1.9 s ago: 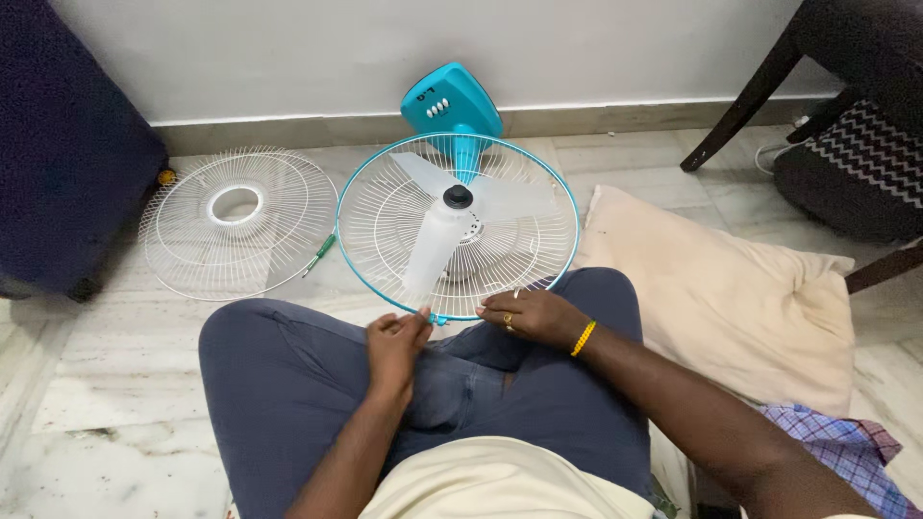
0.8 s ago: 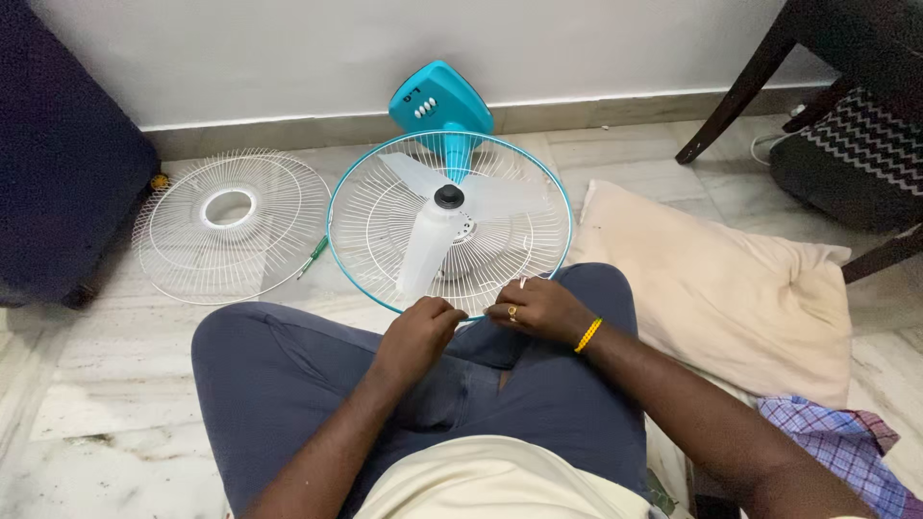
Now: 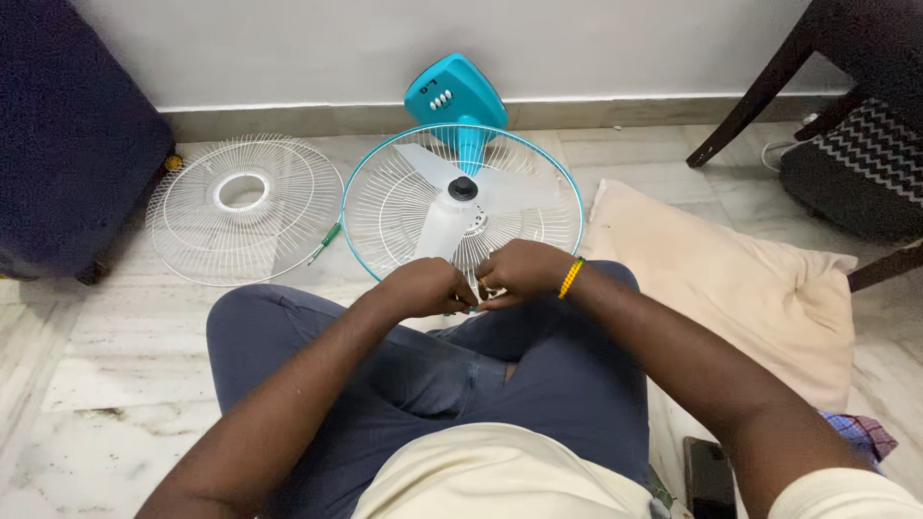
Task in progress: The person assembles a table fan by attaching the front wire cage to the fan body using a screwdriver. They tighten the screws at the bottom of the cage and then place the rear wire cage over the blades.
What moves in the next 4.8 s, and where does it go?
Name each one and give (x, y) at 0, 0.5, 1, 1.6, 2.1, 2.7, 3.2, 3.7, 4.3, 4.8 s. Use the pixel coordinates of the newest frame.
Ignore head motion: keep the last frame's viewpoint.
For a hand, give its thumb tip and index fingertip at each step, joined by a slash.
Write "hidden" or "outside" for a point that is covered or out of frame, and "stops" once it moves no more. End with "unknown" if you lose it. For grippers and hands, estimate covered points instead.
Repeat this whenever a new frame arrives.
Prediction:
white wire fan cage: (245, 206) (245, 206) (245, 206) (198, 97) (182, 65) (365, 49) (432, 153) (441, 165) (453, 164) (454, 166)
left hand: (462, 313)/(473, 307) (345, 175)/(346, 169) (238, 182)/(224, 169) (255, 140)/(240, 155) (207, 102)/(208, 125) (308, 60)/(287, 37) (327, 150)/(328, 136) (354, 177)/(338, 157) (351, 183)/(340, 163) (362, 187)/(350, 159)
right hand: (483, 313)/(488, 296) (370, 200)/(373, 182) (310, 181)/(324, 151) (273, 176)/(288, 162) (262, 102)/(285, 68) (530, 71)/(520, 71) (574, 156)/(567, 158) (549, 168)/(561, 162) (583, 169)/(572, 171) (596, 171)/(570, 174)

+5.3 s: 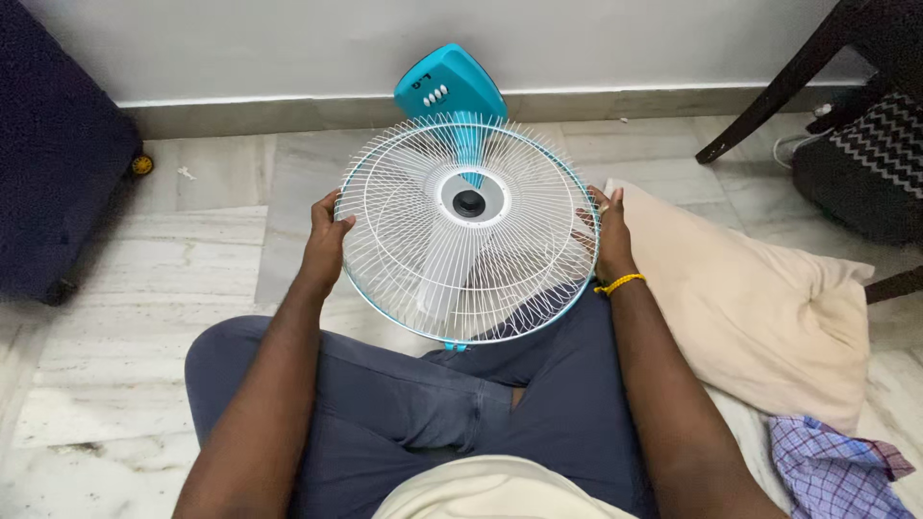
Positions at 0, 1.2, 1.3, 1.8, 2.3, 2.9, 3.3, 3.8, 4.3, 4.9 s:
left hand: (350, 217)/(339, 192) (350, 213)/(339, 186) (349, 214)/(339, 187) (344, 209)/(332, 186) (340, 193)/(334, 182) (399, 164)/(382, 122) (387, 163)/(372, 125) (443, 156)/(430, 106) (466, 160)/(454, 112) (389, 176)/(371, 134)
right hand: (621, 189)/(586, 189) (588, 203)/(585, 189) (588, 203)/(584, 189) (593, 191)/(585, 187) (569, 183)/(583, 171) (451, 173)/(465, 126) (466, 164)/(480, 125) (502, 162)/(516, 118) (529, 158)/(547, 119) (448, 178)/(457, 133)

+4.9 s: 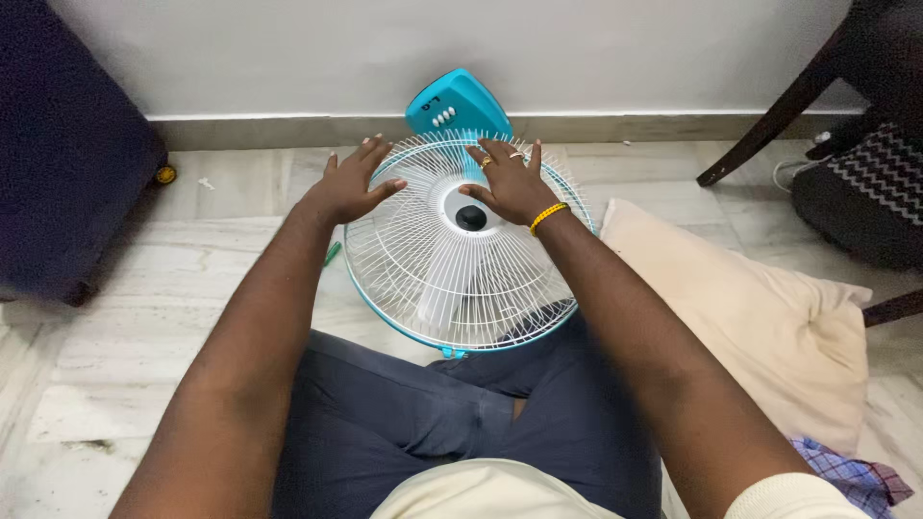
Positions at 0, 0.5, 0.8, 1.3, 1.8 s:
left hand: (404, 186)/(388, 146) (405, 198)/(393, 160) (415, 200)/(405, 161) (426, 197)/(414, 162) (464, 187)/(456, 149)
right hand: (461, 189)/(471, 146) (446, 198)/(455, 157) (451, 201)/(460, 160) (479, 204)/(488, 164) (512, 201)/(524, 162)

